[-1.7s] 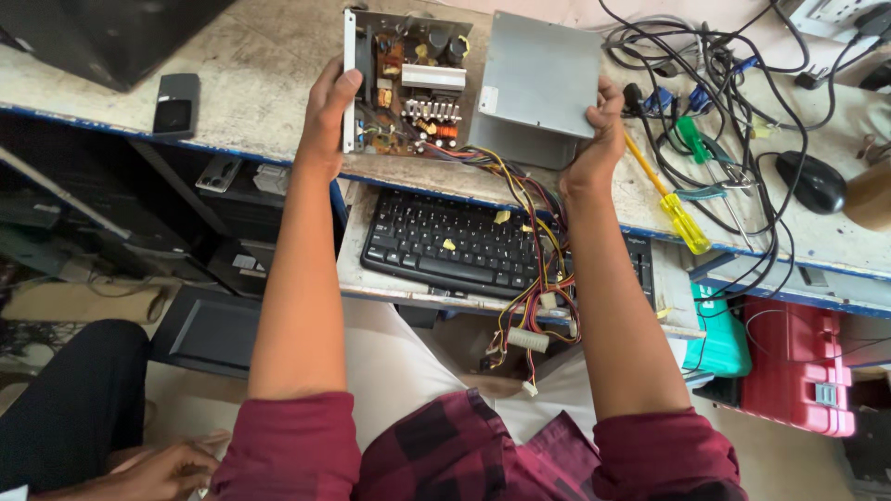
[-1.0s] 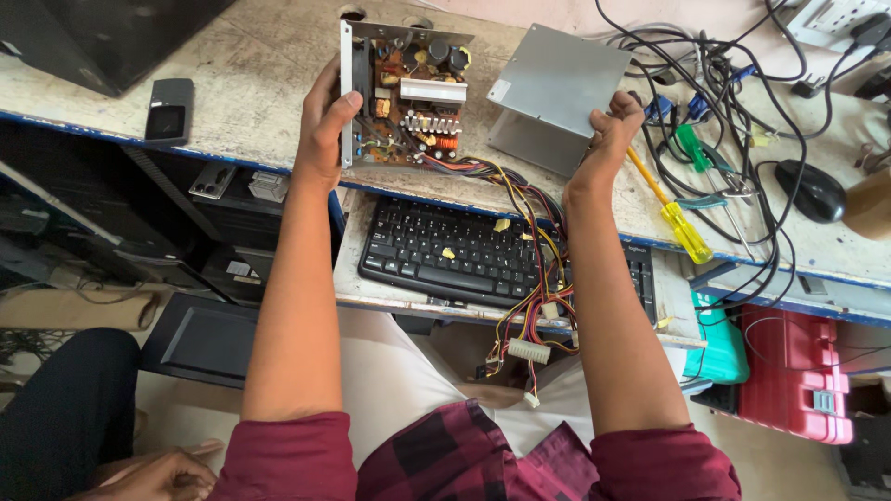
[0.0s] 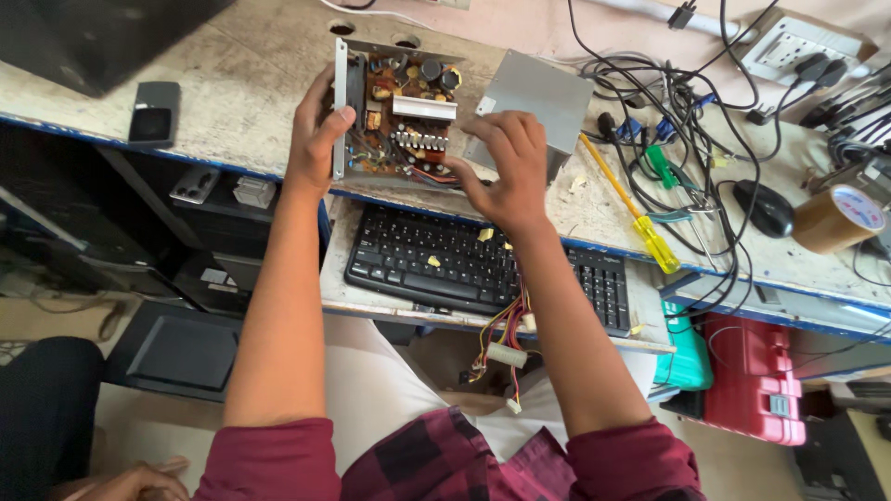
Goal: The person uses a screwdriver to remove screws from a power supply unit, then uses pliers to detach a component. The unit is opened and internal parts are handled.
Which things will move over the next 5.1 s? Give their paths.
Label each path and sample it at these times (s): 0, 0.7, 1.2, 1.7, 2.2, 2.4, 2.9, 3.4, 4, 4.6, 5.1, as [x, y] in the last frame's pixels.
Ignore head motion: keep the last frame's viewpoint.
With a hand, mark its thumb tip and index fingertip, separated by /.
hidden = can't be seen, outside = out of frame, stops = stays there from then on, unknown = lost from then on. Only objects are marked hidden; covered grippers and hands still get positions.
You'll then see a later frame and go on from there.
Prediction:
left hand: [348, 115]/[346, 60] [349, 120]/[344, 58] [342, 123]/[341, 57] [347, 122]/[339, 59] [345, 120]/[341, 59] [346, 119]/[341, 57] [343, 126]/[335, 60] [336, 139]/[337, 63] [339, 116]/[342, 65] [328, 96]/[344, 117] [343, 112]/[362, 88]
right hand: [445, 162]/[466, 128] [440, 161]/[450, 139] [434, 160]/[443, 140] [439, 158]/[444, 139] [441, 155]/[449, 141] [448, 152]/[450, 146] [444, 159]/[443, 142] [425, 182]/[428, 156] [425, 176]/[432, 159] [413, 183]/[463, 138] [425, 163]/[466, 139]

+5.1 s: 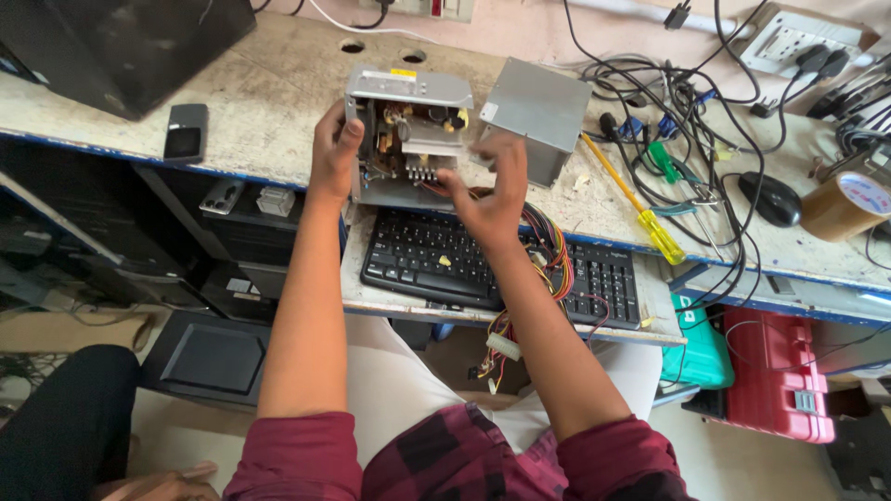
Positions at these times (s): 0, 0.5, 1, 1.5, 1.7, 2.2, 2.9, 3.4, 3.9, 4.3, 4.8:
teal-handled cutting pliers: [691, 199] [691, 199] [691, 199] [691, 199] [691, 199] [691, 199] [761, 175] [511, 225] [470, 251] [466, 245] [448, 259]
left hand: [356, 125]/[373, 103] [357, 129]/[374, 105] [352, 131]/[374, 107] [348, 129]/[369, 109] [346, 146]/[363, 111] [351, 158]/[329, 126] [443, 202]/[430, 182] [392, 186]/[382, 177] [384, 192]/[374, 190] [413, 202]/[406, 200] [412, 202]/[410, 201]
right hand: [434, 169]/[473, 144] [406, 175]/[413, 158] [402, 195]/[407, 181] [375, 232]/[370, 222] [450, 271]/[449, 262] [692, 245]/[704, 231] [761, 174]/[773, 170] [504, 263]/[522, 258] [452, 278]/[486, 222] [454, 252]/[458, 234] [442, 277]/[443, 253]

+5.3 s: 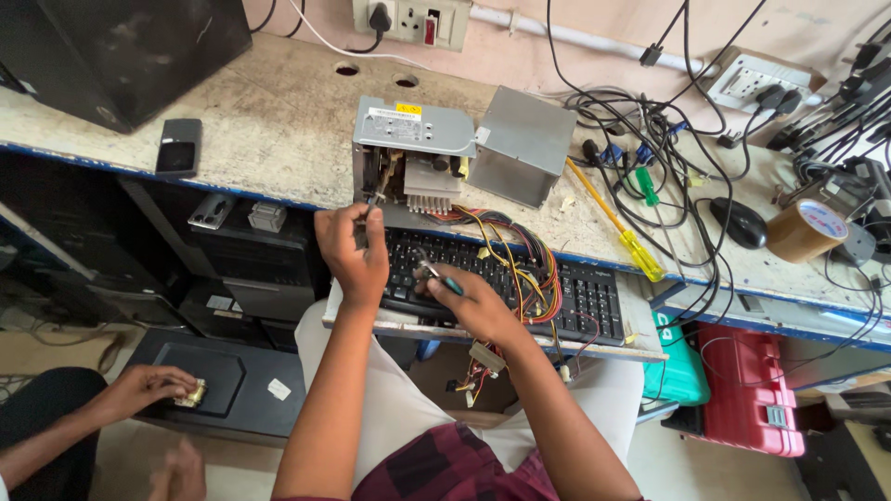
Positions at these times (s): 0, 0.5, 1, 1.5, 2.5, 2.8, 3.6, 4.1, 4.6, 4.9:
teal-handled cutting pliers: [439, 277] [414, 236] [407, 234] [402, 230] [398, 239] [405, 252] [433, 261] [440, 254] stops
left hand: [379, 210]/[370, 209] [392, 217]/[380, 219] [389, 218]/[378, 219] [375, 216]/[368, 216] [379, 220]/[370, 222] [371, 218]/[370, 218] [424, 247]/[410, 249] [424, 250]/[411, 263] stops
right hand: [428, 287]/[416, 276] [410, 250]/[408, 224] [402, 247]/[402, 222] [400, 241]/[405, 221] [388, 248]/[405, 236] [392, 261]/[390, 240] [422, 264]/[414, 270] [438, 258]/[439, 272] [445, 247]/[444, 269] [442, 249]/[442, 267]

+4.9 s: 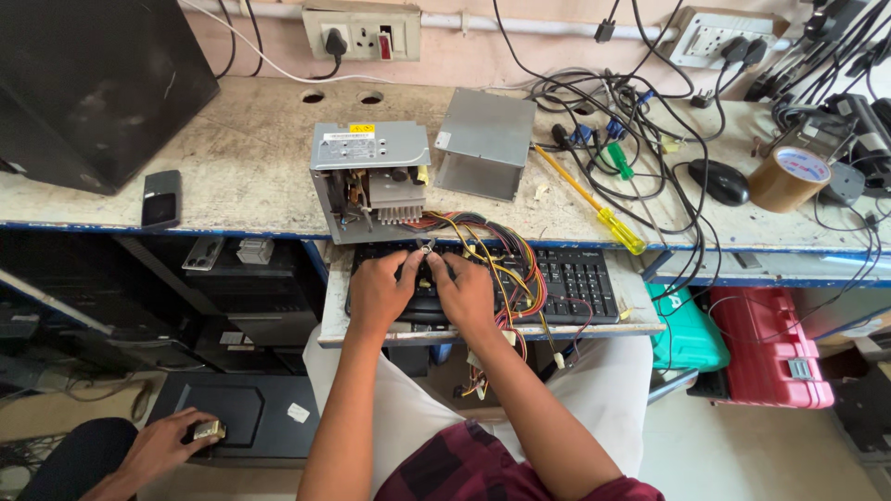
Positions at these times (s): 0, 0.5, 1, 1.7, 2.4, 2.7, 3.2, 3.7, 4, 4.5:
teal-handled cutting pliers: [426, 256] [427, 250] [424, 243] [422, 234] [417, 263] [393, 269] [366, 267] [375, 267] [368, 267] [362, 264]
left hand: [420, 254]/[411, 268] [420, 250]/[416, 256] [416, 244]/[409, 258] [417, 237]/[415, 242] [408, 254]/[408, 250] [302, 273]/[332, 253] [303, 275]/[347, 257] [309, 278]/[356, 264] [306, 273]/[347, 260] [308, 274]/[348, 261]
right hand: [433, 255]/[438, 272] [431, 249]/[435, 268] [428, 243]/[435, 265] [424, 234]/[431, 251] [399, 275]/[397, 263] [382, 277]/[365, 271] [365, 266]/[330, 279] [374, 266]/[335, 275] [366, 263]/[331, 278] [359, 261]/[323, 272]

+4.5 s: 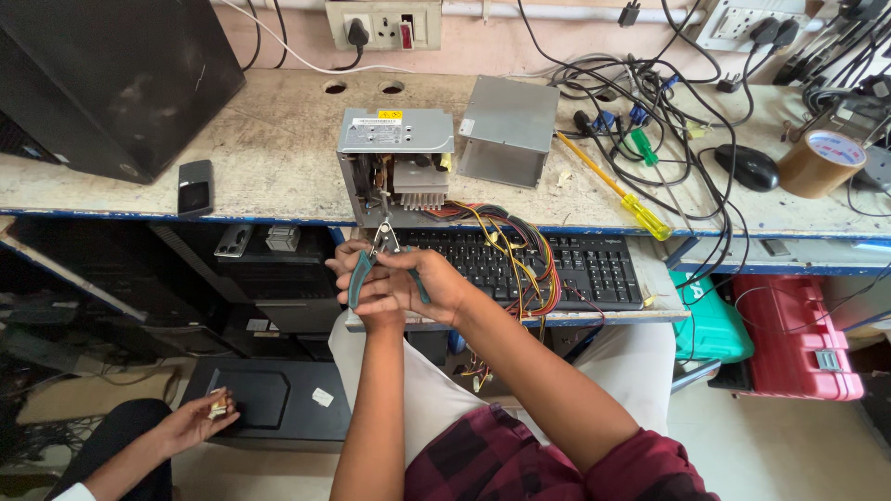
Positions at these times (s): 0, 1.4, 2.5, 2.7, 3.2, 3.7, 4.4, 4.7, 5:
teal-handled cutting pliers: [384, 252] [390, 248] [399, 251] [398, 257] [431, 251] [429, 264] [429, 272] [429, 279] [422, 275]
left hand: [331, 263]/[370, 250] [321, 266]/[362, 252] [320, 264]/[359, 253] [320, 266]/[360, 253] [375, 248]/[387, 243] [405, 252]/[411, 247] [410, 247]/[409, 268] [402, 262]/[407, 281] [407, 291]/[409, 296]
right hand: [381, 249]/[347, 260] [384, 241]/[364, 270] [382, 248]/[380, 270] [398, 254]/[375, 270] [412, 259]/[427, 251] [420, 273]/[434, 248] [425, 292]/[441, 236] [430, 315]/[442, 249] [450, 311]/[450, 261]

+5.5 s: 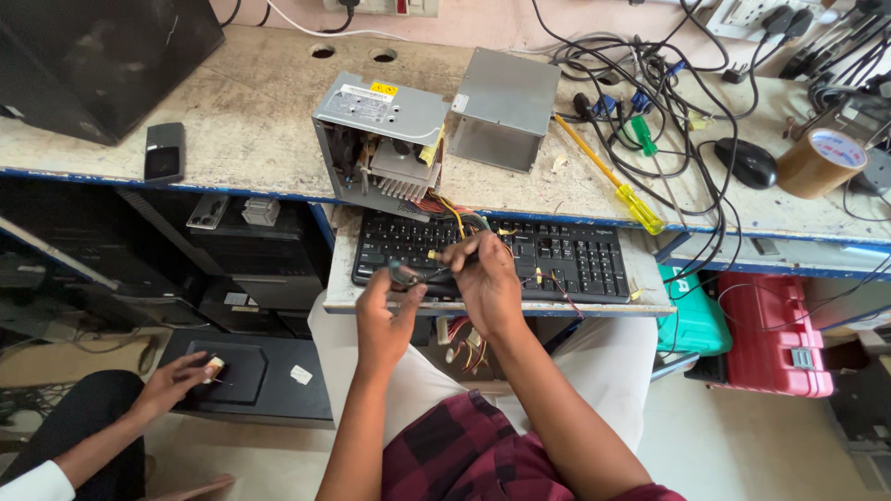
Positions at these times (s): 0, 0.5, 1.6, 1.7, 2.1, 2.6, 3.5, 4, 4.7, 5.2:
teal-handled cutting pliers: [412, 276] [412, 291] [535, 251] [523, 239] [531, 253] [539, 256] [556, 186] [560, 189] stops
long yellow screwdriver: [611, 177] [611, 177] [611, 177] [611, 177] [611, 177] [611, 177] [596, 176] [614, 203] [591, 205] [573, 213]
left hand: [421, 284]/[410, 275] [370, 271]/[387, 272] [509, 267]/[526, 270] [510, 258]/[526, 255] [509, 274]/[522, 267] [516, 278]/[531, 271] [528, 185]/[526, 181] [534, 188]/[531, 176] stops
right hand: [489, 240]/[469, 254] [460, 267]/[458, 296] [618, 274]/[591, 281] [645, 278]/[587, 271] [775, 482]/outside [597, 456]/[553, 462] [623, 209]/[627, 199] [649, 252]/[660, 237] [605, 269]/[613, 245] [600, 280]/[607, 253]

